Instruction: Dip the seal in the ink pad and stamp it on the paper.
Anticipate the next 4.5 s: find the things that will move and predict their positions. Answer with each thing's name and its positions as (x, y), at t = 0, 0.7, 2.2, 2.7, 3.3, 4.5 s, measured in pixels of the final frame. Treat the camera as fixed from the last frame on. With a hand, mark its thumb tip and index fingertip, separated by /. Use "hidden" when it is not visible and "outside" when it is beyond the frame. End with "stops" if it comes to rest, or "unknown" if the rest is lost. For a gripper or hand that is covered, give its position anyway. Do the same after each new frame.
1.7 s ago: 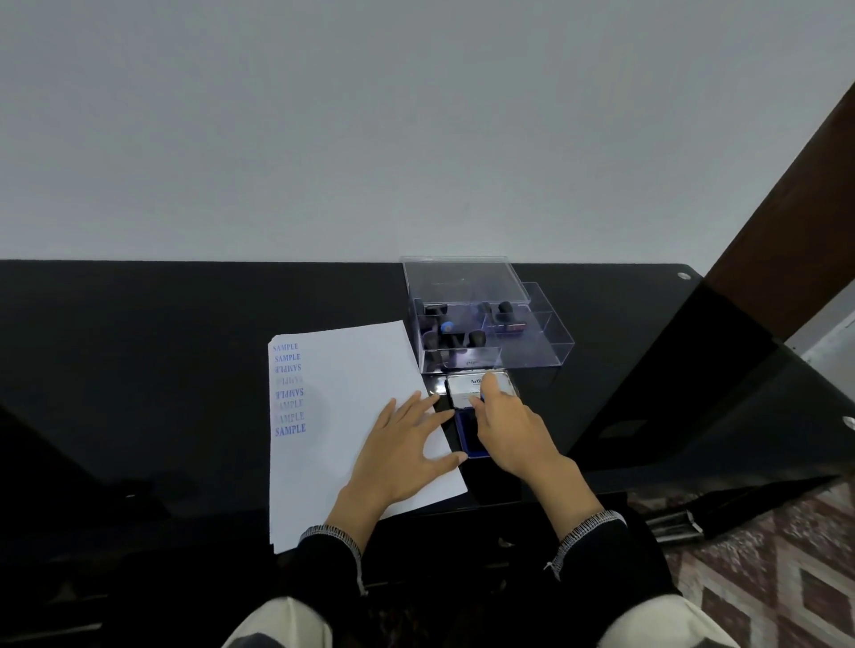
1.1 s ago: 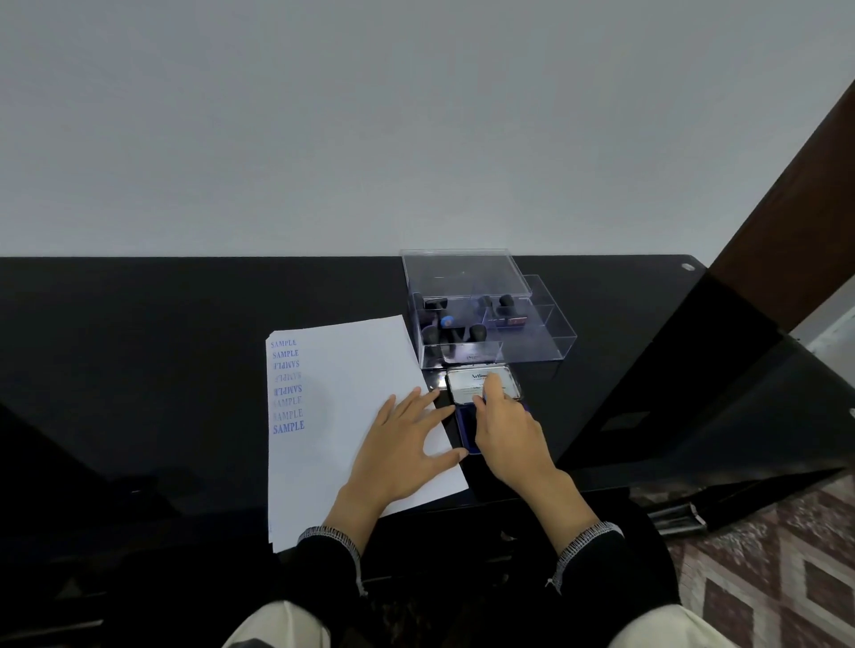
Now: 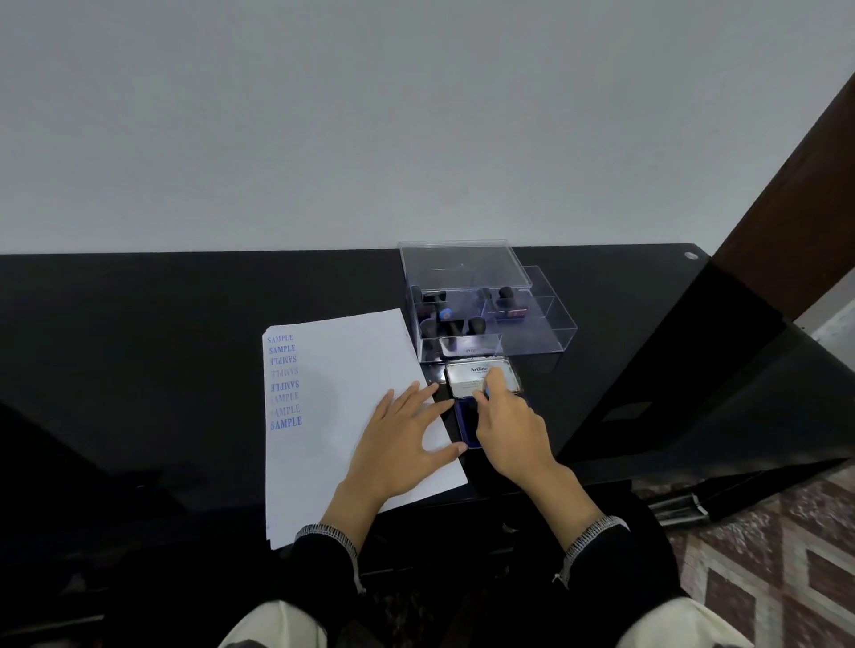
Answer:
black rubber stamp with blue top: (486, 395) (482, 392) (480, 391) (481, 393) (482, 391) (283, 408)
left hand: (464, 440)/(453, 394) (327, 387)/(304, 369) (330, 385)/(286, 368) (330, 386)/(287, 369) (331, 386)/(288, 370) (265, 445)/(269, 405)
right hand: (479, 393)/(484, 393) (478, 388)/(483, 382) (480, 386)/(480, 380) (480, 389)/(480, 381) (479, 386)/(480, 380) (265, 399)/(279, 395)

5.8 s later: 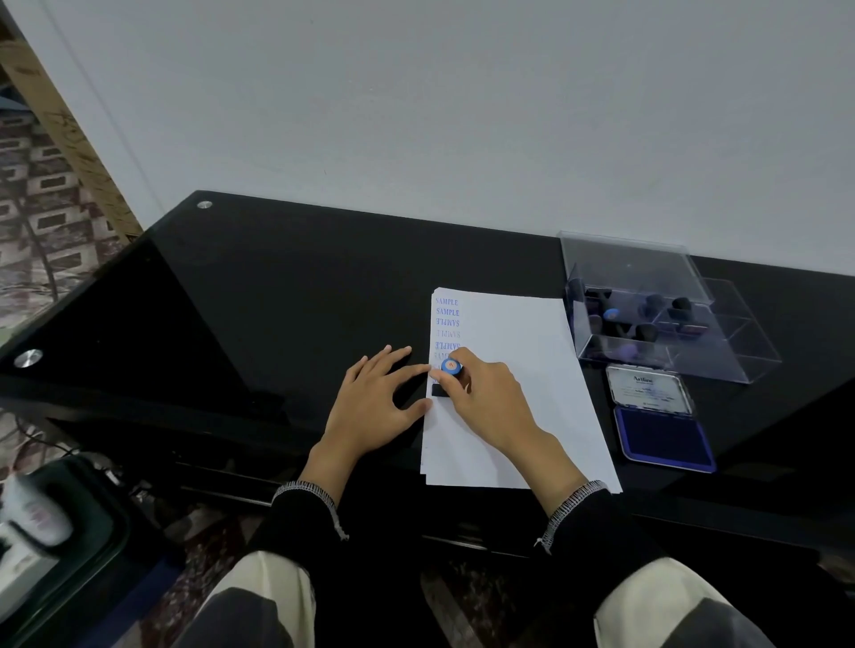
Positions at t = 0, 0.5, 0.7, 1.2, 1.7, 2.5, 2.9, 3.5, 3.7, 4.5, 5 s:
black rubber stamp with blue top: (449, 378) (449, 377) (448, 380) (448, 380) (483, 362) (524, 368) (662, 377) (690, 426) (686, 423) (688, 426) (681, 419)
left hand: (428, 396)/(425, 362) (429, 397)/(425, 363) (430, 396)/(425, 362) (430, 396)/(426, 363) (429, 397)/(428, 364) (433, 397)/(429, 364) (534, 399)/(537, 376) (589, 415)/(587, 389) (614, 425)/(600, 387) (642, 453)/(621, 391) (642, 454)/(619, 392)
right hand: (436, 370)/(447, 354) (436, 367)/(447, 351) (437, 371)/(447, 357) (437, 372)/(448, 358) (488, 343)/(486, 363) (547, 355)/(530, 366) (693, 368)/(669, 377) (687, 410)/(690, 418) (680, 409)/(684, 418) (678, 423)/(682, 430) (672, 413)/(683, 420)

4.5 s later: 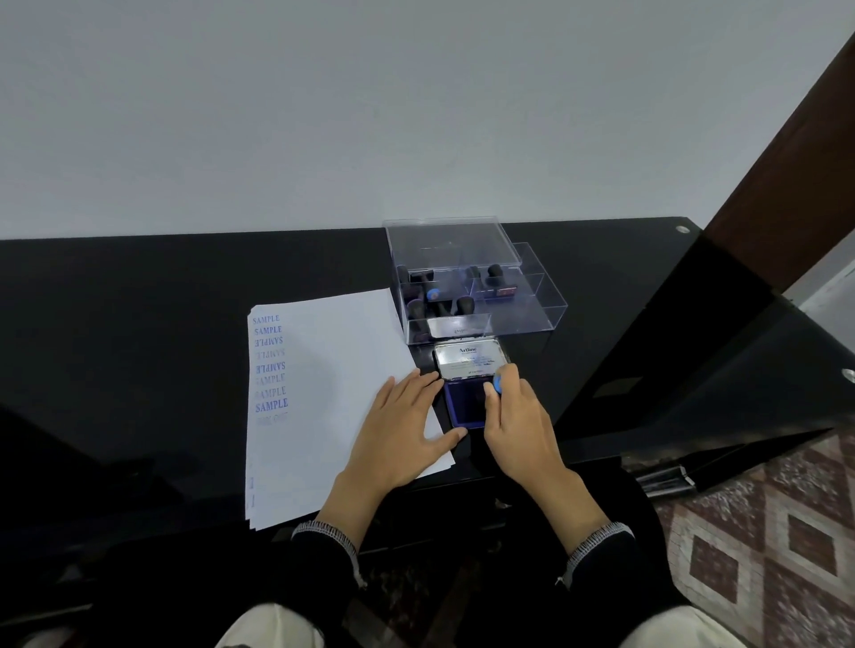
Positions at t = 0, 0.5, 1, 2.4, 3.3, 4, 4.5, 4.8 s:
black rubber stamp with blue top: (496, 386) (490, 381) (485, 371) (499, 387) (341, 384) (272, 411) (262, 418) (265, 416)
left hand: (464, 422)/(443, 368) (465, 424)/(442, 370) (464, 423)/(441, 370) (452, 400)/(433, 357) (247, 429)/(247, 400) (242, 426)/(246, 399) stops
right hand: (488, 385)/(492, 391) (483, 377)/(491, 381) (481, 366)/(486, 365) (489, 384)/(496, 391) (347, 372)/(345, 381) (257, 408)/(267, 394) (249, 416)/(263, 397) (249, 418)/(264, 395)

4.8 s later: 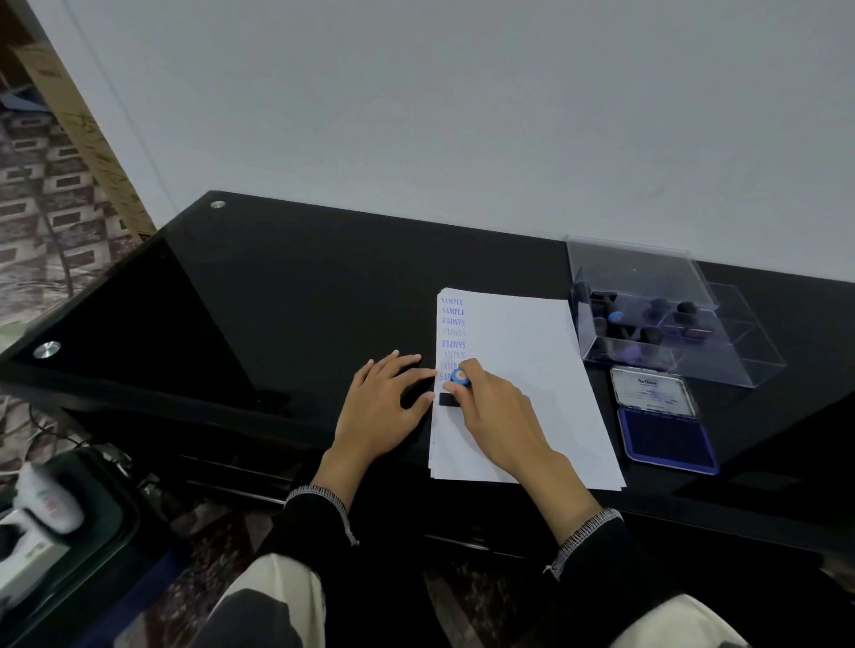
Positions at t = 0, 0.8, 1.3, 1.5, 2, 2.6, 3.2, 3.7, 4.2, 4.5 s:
black rubber stamp with blue top: (456, 386) (455, 389) (455, 386) (455, 387) (455, 388) (455, 384) (454, 390) (456, 390) (555, 382) (549, 378)
left hand: (430, 388)/(432, 364) (430, 389)/(431, 365) (429, 389)/(432, 365) (430, 389)/(432, 365) (430, 388)/(433, 365) (429, 389)/(432, 366) (430, 388)/(433, 365) (431, 389)/(434, 366) (422, 378)/(433, 372) (466, 456)/(436, 361)
right hand: (446, 383)/(455, 368) (447, 387)/(457, 373) (449, 380)/(456, 369) (449, 382)/(457, 370) (451, 384)/(456, 373) (451, 374)/(456, 368) (445, 387)/(452, 375) (447, 386)/(453, 377) (559, 384)/(559, 384) (554, 379)/(555, 378)

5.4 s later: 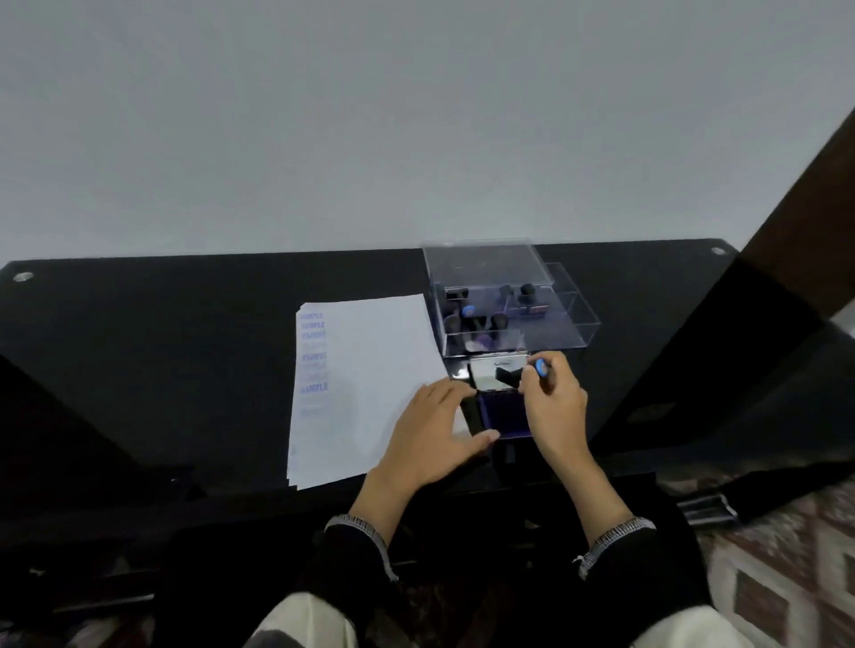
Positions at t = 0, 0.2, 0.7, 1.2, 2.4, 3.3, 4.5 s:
black rubber stamp with blue top: (522, 375) (544, 391) (523, 391) (520, 390) (514, 389) (518, 394) (519, 394)
left hand: (498, 429)/(476, 388) (517, 450)/(478, 377) (507, 435)/(480, 375) (503, 433)/(479, 373) stops
right hand: (529, 369)/(525, 368) (532, 385)/(534, 389) (518, 385)/(522, 387) (516, 390)/(522, 395) (509, 387)/(514, 383) (514, 395)/(517, 386) (514, 396)/(518, 391)

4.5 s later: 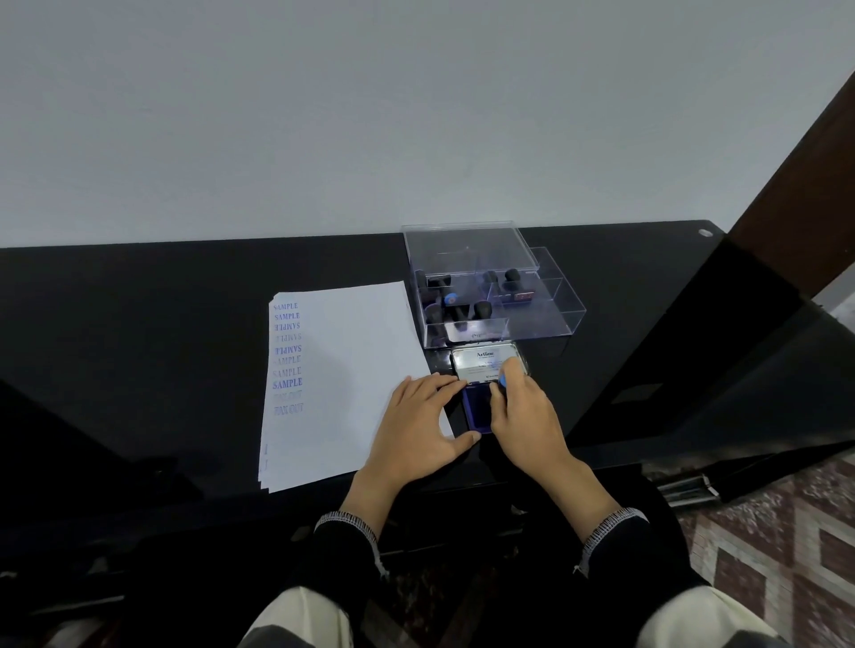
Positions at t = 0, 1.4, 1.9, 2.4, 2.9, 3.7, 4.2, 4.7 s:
black rubber stamp with blue top: (500, 386) (501, 391) (494, 376) (501, 383) (400, 373) (292, 401) stops
left hand: (478, 428)/(464, 372) (479, 427)/(465, 372) (480, 428)/(465, 372) (447, 398)/(454, 367) (274, 395)/(291, 379) (264, 418)/(267, 397) (274, 431)/(268, 400) (275, 432)/(272, 411)
right hand: (495, 388)/(499, 384) (491, 391)/(501, 392) (487, 377)/(492, 371) (491, 382)/(502, 383) (412, 364)/(404, 368) (280, 390)/(293, 390) (274, 402)/(289, 386) (275, 403)/(289, 386)

